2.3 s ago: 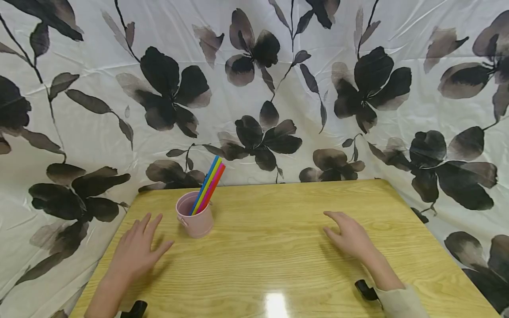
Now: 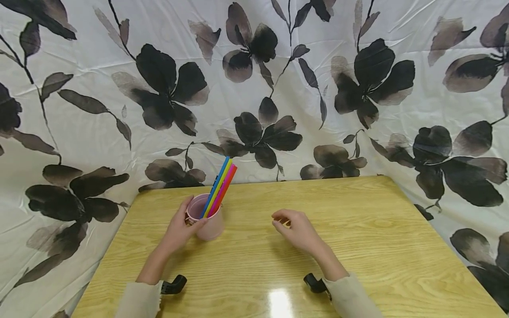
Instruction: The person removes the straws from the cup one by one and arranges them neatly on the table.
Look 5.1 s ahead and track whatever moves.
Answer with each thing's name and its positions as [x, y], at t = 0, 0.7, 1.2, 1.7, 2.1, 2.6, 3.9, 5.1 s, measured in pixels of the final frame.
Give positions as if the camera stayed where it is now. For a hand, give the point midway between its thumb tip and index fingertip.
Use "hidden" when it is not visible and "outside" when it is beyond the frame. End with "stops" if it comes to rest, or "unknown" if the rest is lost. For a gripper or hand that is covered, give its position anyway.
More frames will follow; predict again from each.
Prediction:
pink cup: [206, 217] [215, 220] stops
red straw: [224, 191] [234, 193] [235, 194] [236, 193] [236, 192] [245, 181] [274, 179] [264, 214]
magenta straw: [221, 190] [232, 192] stops
yellow straw: [218, 188] [229, 191] stops
left hand: [194, 206] [204, 208] stops
right hand: [264, 219] [246, 200] [235, 190] [229, 189] [229, 189] [243, 169] [267, 156] [254, 193]

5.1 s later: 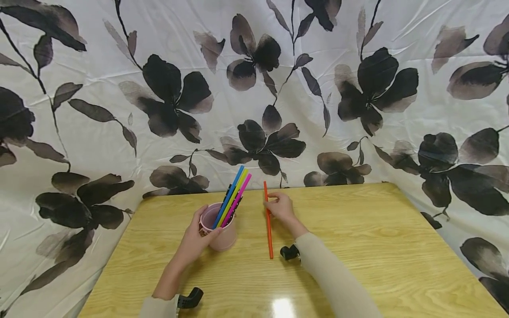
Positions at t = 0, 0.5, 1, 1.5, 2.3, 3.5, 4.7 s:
right hand: [258, 199] [256, 202] [254, 203] [254, 204] [254, 204] [239, 187] [231, 185]

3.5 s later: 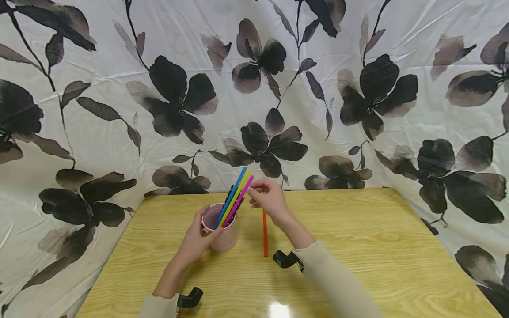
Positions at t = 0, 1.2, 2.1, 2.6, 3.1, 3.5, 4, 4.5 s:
magenta straw: [239, 201] [237, 197] [243, 187] [255, 178] [274, 187] [280, 192] [276, 202] [279, 212]
right hand: [242, 188] [233, 186] [242, 169] [254, 158] [267, 151] [270, 156] [267, 171] [269, 183]

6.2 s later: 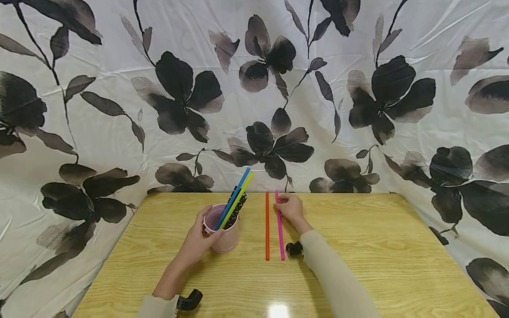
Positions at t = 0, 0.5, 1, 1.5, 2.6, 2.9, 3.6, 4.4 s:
right hand: [268, 201] [268, 203] [268, 204] [268, 203] [256, 187] [246, 184] [234, 189] [237, 173]

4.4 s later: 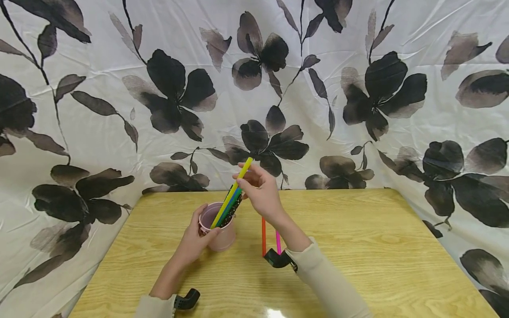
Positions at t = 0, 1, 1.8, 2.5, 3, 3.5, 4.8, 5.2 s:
yellow straw: [231, 193] [279, 182] [290, 206] [291, 218] [290, 224] stops
right hand: [231, 172] [273, 152] [278, 181] [279, 194] [277, 200] [276, 201] stops

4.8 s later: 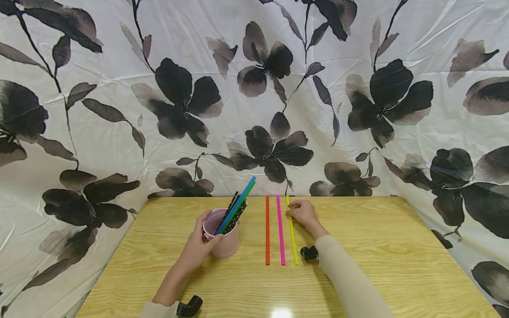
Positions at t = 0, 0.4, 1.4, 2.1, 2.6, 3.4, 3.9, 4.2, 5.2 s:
yellow straw: [292, 231] [291, 230] [292, 230] [293, 231] [300, 224] stops
green straw: [238, 207] [238, 207] [238, 207] [238, 207] [238, 207] [238, 206] [238, 207] [238, 208] [277, 174]
right hand: [279, 209] [279, 209] [279, 209] [281, 205] [265, 187] [242, 190] [236, 194] [235, 197] [282, 137]

